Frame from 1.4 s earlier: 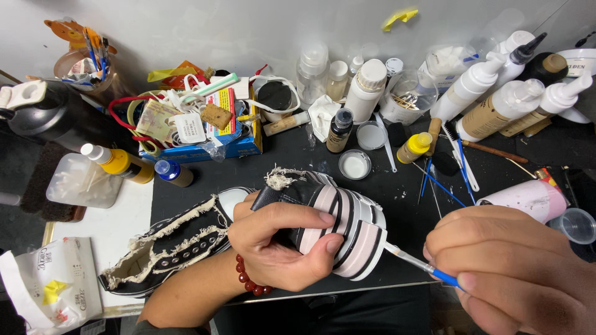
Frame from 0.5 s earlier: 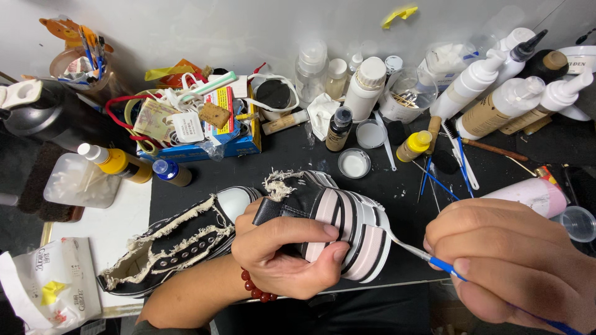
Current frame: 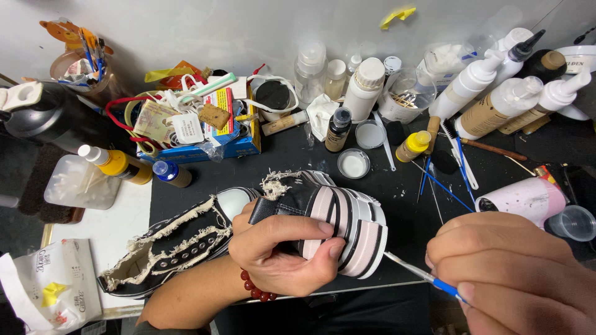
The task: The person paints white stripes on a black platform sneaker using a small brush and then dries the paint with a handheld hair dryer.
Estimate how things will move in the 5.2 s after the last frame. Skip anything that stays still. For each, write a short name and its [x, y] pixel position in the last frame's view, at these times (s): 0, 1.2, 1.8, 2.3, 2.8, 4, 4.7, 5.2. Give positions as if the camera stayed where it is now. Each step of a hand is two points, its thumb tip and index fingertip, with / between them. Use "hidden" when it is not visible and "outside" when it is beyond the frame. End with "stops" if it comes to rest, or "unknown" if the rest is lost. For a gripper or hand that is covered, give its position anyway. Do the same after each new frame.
black platform sneaker with striped sole: [323, 220] [315, 214] [314, 208] [312, 207] [302, 190] [296, 190] [296, 167] [301, 190]
blue-handled flat paintbrush: [458, 294] [430, 304] [418, 302] [412, 302] [439, 282] [397, 278] [413, 236] [402, 235]
left hand: [336, 237]/[325, 229] [329, 225]/[312, 216] [331, 222]/[312, 213] [333, 221]/[312, 211] [310, 198]/[282, 193] [310, 205]/[283, 196] [304, 169]/[276, 155] [300, 165]/[277, 156]
right hand: [443, 297]/[466, 281] [431, 293]/[432, 287] [421, 298]/[421, 284] [415, 296]/[415, 286] [429, 291]/[439, 281] [397, 290]/[390, 277] [408, 254]/[421, 232] [391, 266]/[407, 235]

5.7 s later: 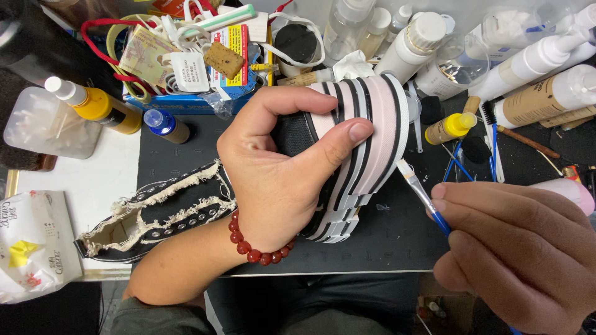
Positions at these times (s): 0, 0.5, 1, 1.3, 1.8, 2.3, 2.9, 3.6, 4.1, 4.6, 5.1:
black platform sneaker with striped sole: [349, 167] [345, 165] [340, 165] [336, 163] [332, 162] [318, 170] [343, 178] [356, 187] [356, 189] [362, 177] [335, 292]
blue-handled flat paintbrush: [449, 234] [424, 236] [402, 239] [396, 238] [398, 239] [578, 159] [478, 166] [451, 189] [419, 169] [427, 192] [427, 192]
pink and white hair dryer: [563, 194] [563, 194] [563, 194] [563, 194] [563, 194] [563, 194] [563, 194] [563, 194] [563, 194] [563, 194] [550, 190]
left hand: [358, 128]/[326, 115] [352, 124]/[322, 113] [349, 118]/[316, 107] [346, 114]/[315, 104] [341, 109]/[311, 99] [320, 105]/[296, 92] [338, 113]/[309, 98] [363, 127]/[337, 109] [362, 128]/[336, 107] [351, 128]/[333, 108] [349, 228]/[347, 179]
right hand: [423, 267]/[455, 235] [400, 270]/[430, 241] [370, 266]/[406, 242] [370, 263]/[403, 239] [376, 264]/[404, 240] [530, 124]/[507, 132] [433, 143]/[431, 140] [409, 164]/[414, 154] [394, 168]/[390, 150] [530, 222]/[580, 209] [531, 251]/[555, 239]

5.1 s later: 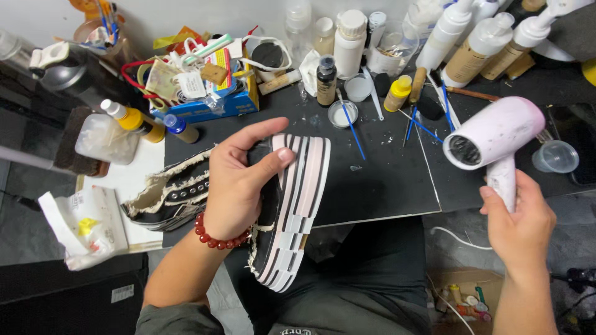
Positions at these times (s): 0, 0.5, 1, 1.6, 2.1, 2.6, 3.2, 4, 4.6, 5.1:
black platform sneaker with striped sole: [287, 209] [287, 221] [292, 238] [297, 262] [289, 170] [296, 132] [295, 135] [294, 126] [286, 129] [285, 130]
pink and white hair dryer: [496, 133] [422, 141] [426, 154] [406, 182] outside [448, 20] [454, 78] outside outside outside
left hand: [288, 157]/[286, 125] [287, 172]/[288, 144] [288, 223]/[279, 195] [297, 256]/[287, 242] [298, 129]/[289, 111] [326, 83]/[327, 64] [328, 83]/[327, 63] [314, 70]/[310, 54] [305, 74]/[302, 59] [304, 71]/[301, 57]
right hand: [488, 189]/[509, 175] [421, 169]/[449, 154] [405, 187]/[430, 168] [400, 194]/[410, 174] [424, 51]/[447, 16] [448, 19]/outside [443, 25]/[453, 4] [428, 23]/outside [405, 27]/outside [418, 21]/outside

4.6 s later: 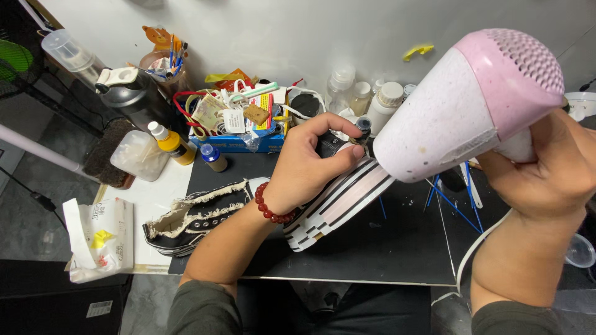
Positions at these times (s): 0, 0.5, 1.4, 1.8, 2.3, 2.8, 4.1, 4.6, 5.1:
black platform sneaker with striped sole: [333, 197] [333, 198] [343, 196] [343, 198] [346, 203] [342, 202] [341, 201] [331, 190] [332, 189]
pink and white hair dryer: [470, 107] [478, 103] [497, 128] [467, 219] [486, 144] [484, 155] [490, 166] [473, 167] [460, 205]
left hand: [360, 154]/[357, 139] [360, 152]/[358, 138] [375, 148]/[373, 119] [372, 151]/[367, 122] [369, 169]/[369, 132] [363, 172]/[365, 140] [354, 160]/[346, 148] [342, 136]/[333, 128] [343, 135]/[334, 123]
right hand: [457, 134]/[501, 101] [467, 130]/[509, 102] [480, 148]/[525, 108] [476, 162]/[513, 130] [475, 151]/[514, 113] [475, 152]/[509, 115] [494, 172]/[507, 140] [482, 176]/[489, 145] [439, 179]/[467, 163]

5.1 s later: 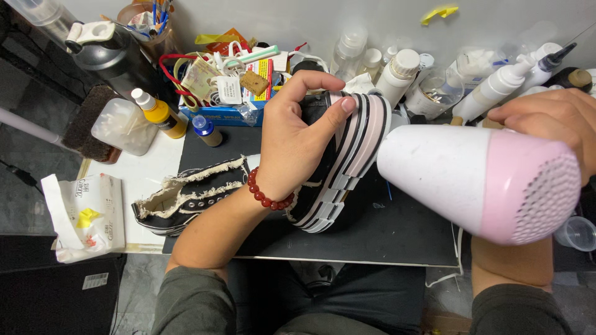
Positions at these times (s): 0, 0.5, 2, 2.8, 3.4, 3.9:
black platform sneaker with striped sole: [337, 163] [336, 161] [331, 159] [340, 160] [348, 163] [350, 162]
pink and white hair dryer: [480, 181] [465, 189] [477, 208] [465, 220] [510, 198] [497, 196]
left hand: [352, 102]/[342, 87] [342, 111]/[340, 98] [346, 105]/[351, 86] [345, 117]/[355, 85] [353, 124]/[361, 91] [360, 121]/[365, 97]
right hand: [457, 153]/[494, 135] [465, 148]/[491, 134] [494, 153]/[500, 127] [472, 155]/[497, 144] [486, 149]/[517, 137] [481, 142]/[520, 122]

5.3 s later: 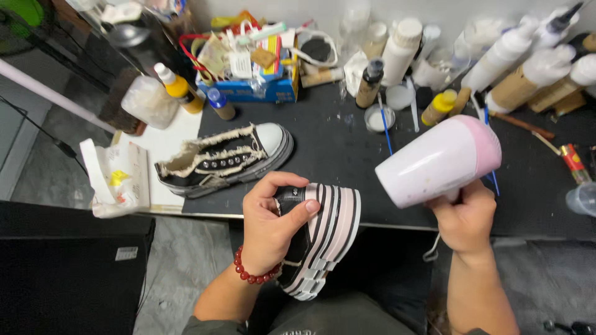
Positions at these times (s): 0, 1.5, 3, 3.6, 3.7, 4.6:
black platform sneaker with striped sole: [315, 237] [323, 245] [320, 238] [316, 233] [317, 236] [316, 220]
pink and white hair dryer: [440, 162] [411, 189] [437, 210] [437, 251] [432, 247] [413, 249]
left hand: [314, 204]/[306, 184] [334, 256]/[323, 246] [332, 265]/[322, 235] [317, 259]/[282, 224] [316, 262]/[277, 220] [314, 235]/[289, 181]
right hand: [428, 188]/[437, 179] [410, 214]/[421, 195] [421, 224]/[441, 204] [415, 244]/[431, 224] [407, 247]/[419, 226] [394, 241]/[407, 224]

